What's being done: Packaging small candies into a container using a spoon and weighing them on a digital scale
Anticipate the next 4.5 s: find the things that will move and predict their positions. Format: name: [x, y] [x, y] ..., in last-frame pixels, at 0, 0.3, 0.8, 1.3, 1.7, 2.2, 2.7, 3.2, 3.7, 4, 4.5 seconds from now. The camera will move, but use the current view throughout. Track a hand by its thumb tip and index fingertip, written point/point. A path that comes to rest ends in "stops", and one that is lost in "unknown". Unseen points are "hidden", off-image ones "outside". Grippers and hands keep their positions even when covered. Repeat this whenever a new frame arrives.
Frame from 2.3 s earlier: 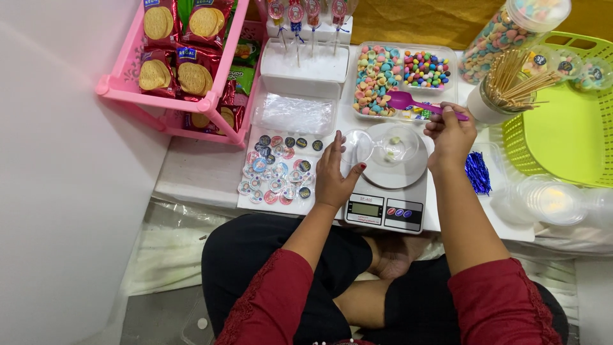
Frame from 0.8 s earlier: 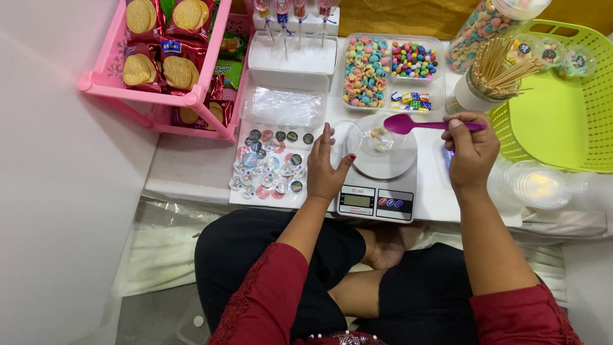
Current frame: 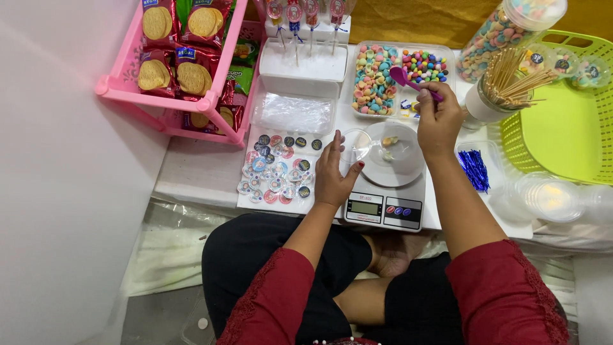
purple plastic spoon: [413, 84] [421, 101] [420, 107] [426, 111] [416, 109] [419, 114] [423, 113] [442, 123] [442, 108] [417, 92] [417, 99]
right hand: [427, 88]/[421, 85] [441, 104]/[434, 102] [437, 105]/[431, 105] [452, 112]/[448, 110] [431, 111]/[427, 109] [446, 116]/[443, 114] [452, 119]/[448, 115] [479, 116]/[476, 114] [466, 108]/[461, 105] [438, 97]/[433, 92] [441, 102]/[437, 99]

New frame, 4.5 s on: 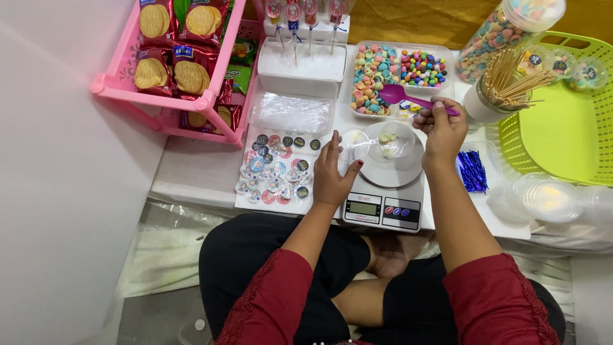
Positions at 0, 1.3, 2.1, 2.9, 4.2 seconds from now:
purple plastic spoon: [415, 100] [418, 99] [415, 97] [416, 106] [430, 107]
right hand: [439, 103]/[435, 99] [442, 91]/[435, 91] [436, 94]/[431, 92] [435, 108]/[430, 107] [463, 110]/[459, 108]

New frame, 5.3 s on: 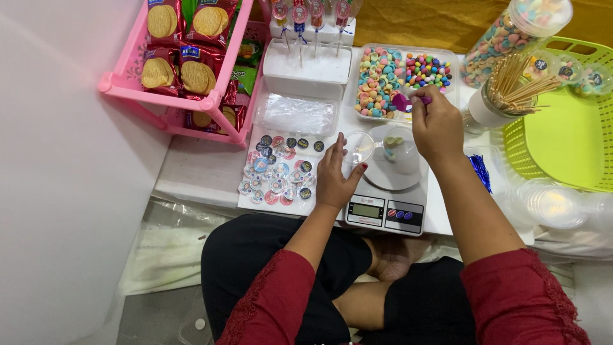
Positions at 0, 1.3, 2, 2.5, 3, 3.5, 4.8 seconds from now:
purple plastic spoon: [409, 102] [433, 112] [433, 139] [420, 111] [425, 118] [418, 114] [419, 113]
right hand: [417, 99]/[413, 98] [461, 116]/[457, 112] [452, 131]/[445, 133] [442, 108]/[437, 108] [453, 123]/[450, 121] [437, 116]/[433, 115] [441, 112]/[436, 110]

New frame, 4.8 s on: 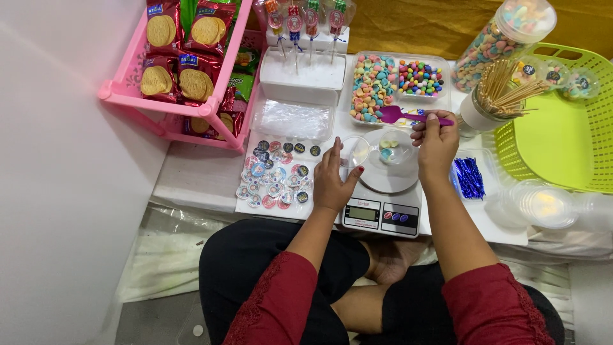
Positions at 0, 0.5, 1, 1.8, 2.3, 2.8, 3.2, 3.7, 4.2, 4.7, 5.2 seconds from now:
purple plastic spoon: [412, 117] [413, 120] [430, 120] [425, 112] [410, 110] [409, 113] [410, 117] [440, 125] [437, 116] [409, 105] [407, 112]
right hand: [433, 116]/[429, 114] [440, 123]/[435, 121] [463, 121]/[458, 119] [444, 110]/[437, 110] [435, 110]/[431, 107] [435, 115]/[432, 112] [437, 120]/[432, 117] [475, 121]/[474, 120] [464, 111]/[461, 112] [432, 105]/[428, 103] [431, 115]/[428, 112]

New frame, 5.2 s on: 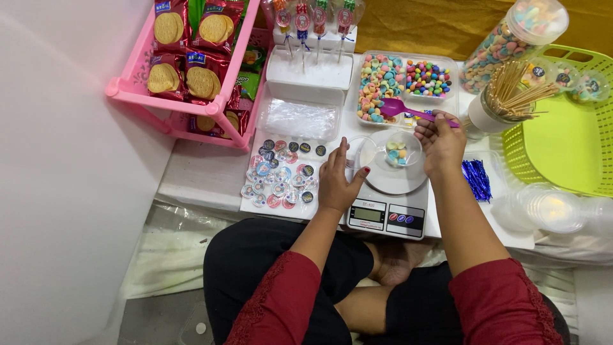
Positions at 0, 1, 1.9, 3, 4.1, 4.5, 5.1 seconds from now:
purple plastic spoon: [415, 112] [450, 141] [424, 113] [438, 120] [417, 112] [417, 113] [453, 124]
right hand: [440, 116]/[437, 112] [476, 136]/[470, 135] [448, 113]/[441, 111] [471, 118]/[464, 117] [443, 112]/[438, 110] [443, 116]/[439, 113] [488, 121]/[488, 120]

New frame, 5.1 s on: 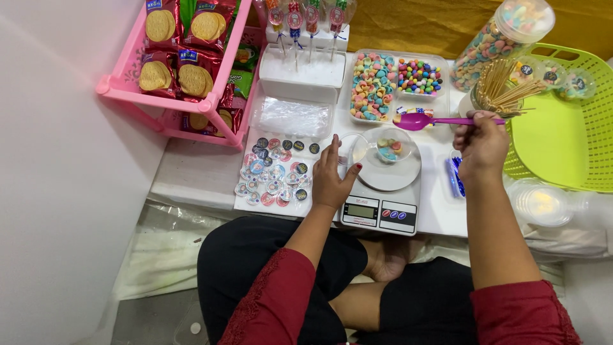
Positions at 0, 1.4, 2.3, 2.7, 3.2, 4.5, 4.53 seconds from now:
purple plastic spoon: [443, 121] [414, 101] [424, 111] [421, 129] [405, 135] stops
small clear plastic cup with hinged lid: [390, 148] [390, 148] [390, 148] [388, 163] [388, 164] [385, 157] [384, 156]
right hand: [476, 118]/[476, 117] [429, 101]/[423, 101] [449, 101]/[443, 103] [452, 115]/[446, 117] [431, 133]/[424, 131] [436, 135]/[434, 132] [436, 134]/[434, 131]

